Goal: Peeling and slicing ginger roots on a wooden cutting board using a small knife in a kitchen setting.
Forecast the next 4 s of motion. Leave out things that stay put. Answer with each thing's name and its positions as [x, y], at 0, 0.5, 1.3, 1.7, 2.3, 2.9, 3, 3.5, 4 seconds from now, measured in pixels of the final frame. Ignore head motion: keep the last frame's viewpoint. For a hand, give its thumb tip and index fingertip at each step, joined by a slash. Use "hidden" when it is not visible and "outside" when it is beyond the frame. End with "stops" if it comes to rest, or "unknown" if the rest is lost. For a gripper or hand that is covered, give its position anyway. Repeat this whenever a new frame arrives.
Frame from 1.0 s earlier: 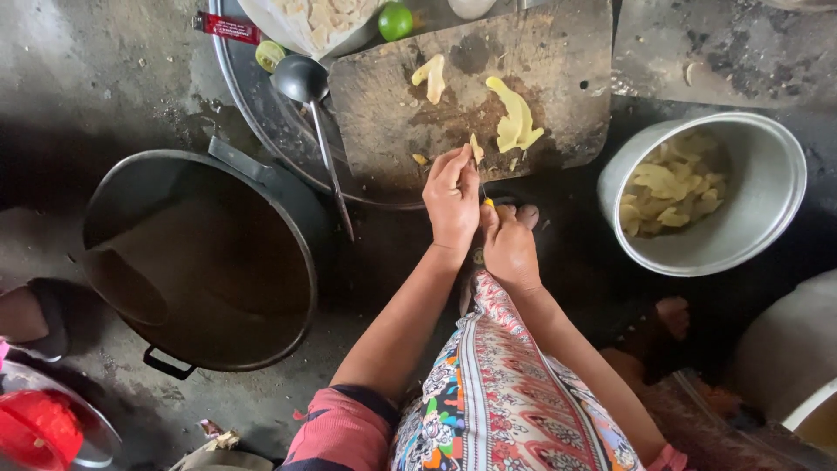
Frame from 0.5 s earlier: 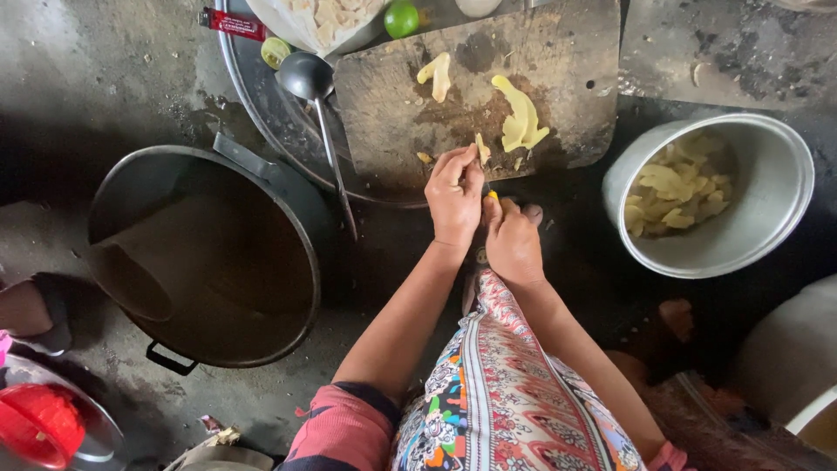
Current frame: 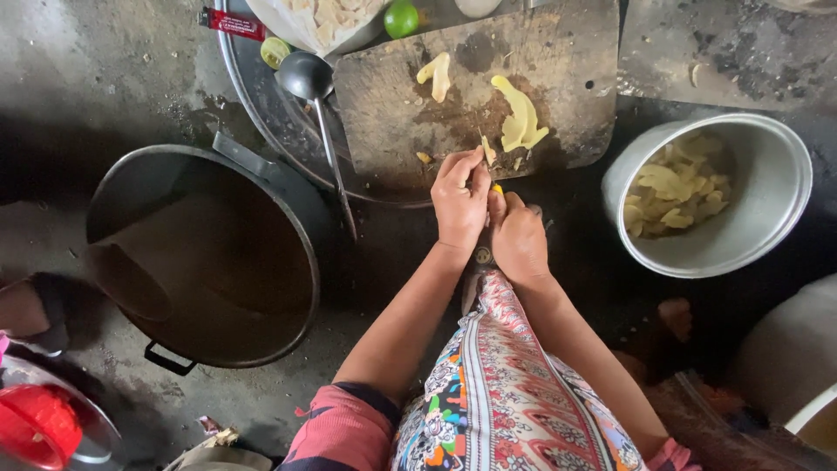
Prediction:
small knife with yellow handle: [494, 182] [494, 176] [488, 162] [494, 158] [491, 196] [485, 162] [491, 165] [558, 150] [502, 179]
small ginger piece: [487, 150] [486, 150] [487, 151] [479, 152] [471, 144] [464, 145] [461, 144] [466, 140] [466, 148]
large curved peeled ginger piece: [521, 115] [521, 115] [521, 115] [521, 115] [521, 115] [521, 115] [521, 115] [521, 115] [475, 115]
left hand: [479, 162]/[482, 150] [481, 161]/[483, 151] [477, 162]/[481, 155] [476, 166]/[472, 149] [459, 160]/[458, 140] [454, 158]/[454, 140] [450, 158]/[448, 140] [460, 154]/[455, 130] [493, 151]/[461, 116]
right hand: [497, 195]/[499, 212] [494, 188]/[496, 205] [492, 183]/[497, 202] [506, 174]/[495, 207] [491, 206]/[500, 221] [492, 184]/[500, 206] [499, 179]/[492, 216] [565, 177]/[546, 202] [512, 191]/[496, 223]

